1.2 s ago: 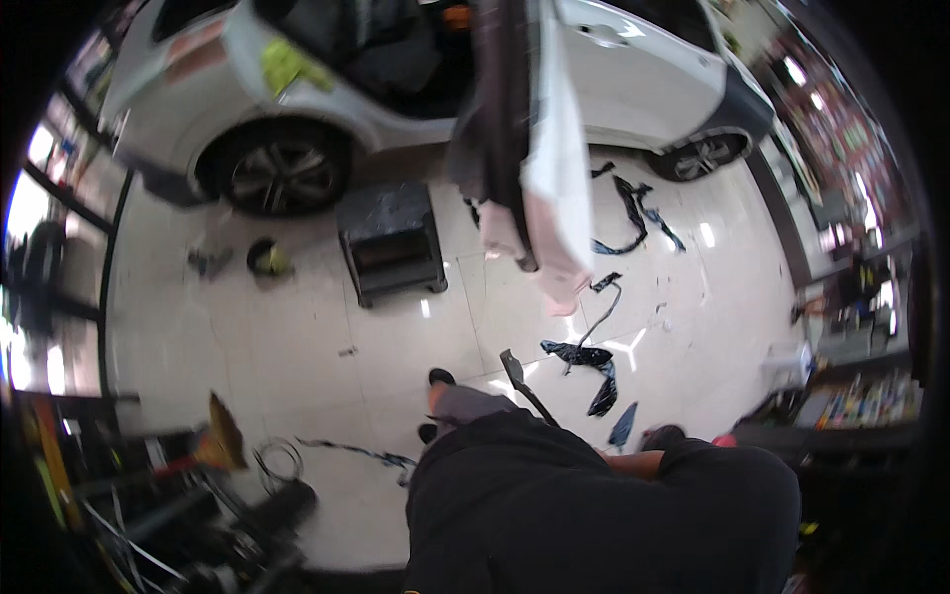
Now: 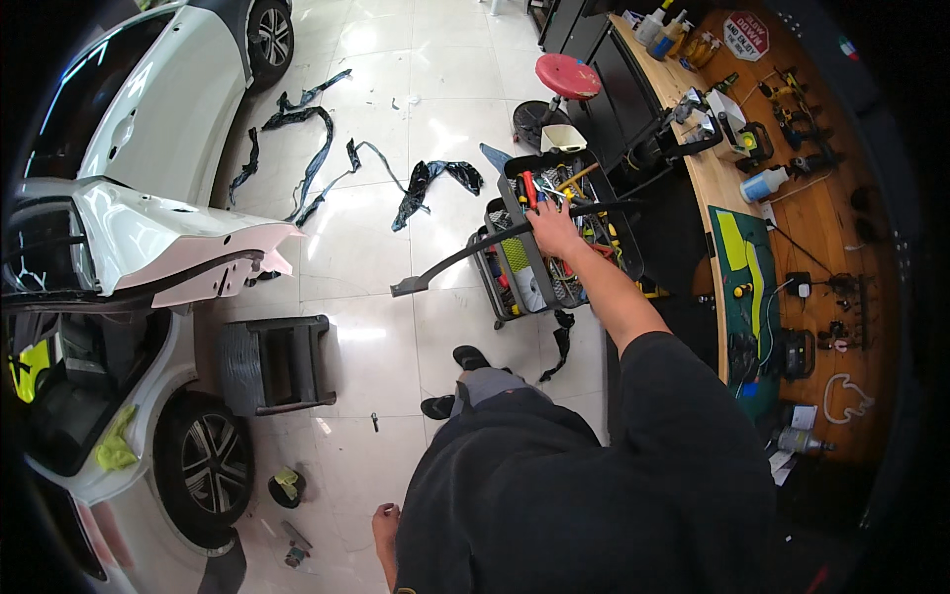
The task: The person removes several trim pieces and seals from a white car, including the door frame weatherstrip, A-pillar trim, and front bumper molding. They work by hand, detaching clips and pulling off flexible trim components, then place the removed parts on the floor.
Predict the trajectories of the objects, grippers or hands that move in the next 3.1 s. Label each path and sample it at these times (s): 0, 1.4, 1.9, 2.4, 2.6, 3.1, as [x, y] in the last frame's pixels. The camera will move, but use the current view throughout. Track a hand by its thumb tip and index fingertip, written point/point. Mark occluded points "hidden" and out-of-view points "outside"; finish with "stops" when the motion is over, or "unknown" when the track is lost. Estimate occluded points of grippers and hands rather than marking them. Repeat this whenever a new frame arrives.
left hand: [392, 504]/[388, 502] [405, 488]/[402, 489] [346, 510]/[351, 511] [222, 498]/[224, 496] [173, 460]/[174, 455] [101, 343]/[103, 337]
right hand: [541, 232]/[534, 213] [503, 265]/[483, 232] [250, 418]/[226, 396] [145, 366]/[133, 346] [110, 340]/[103, 326] [76, 288]/[75, 280]

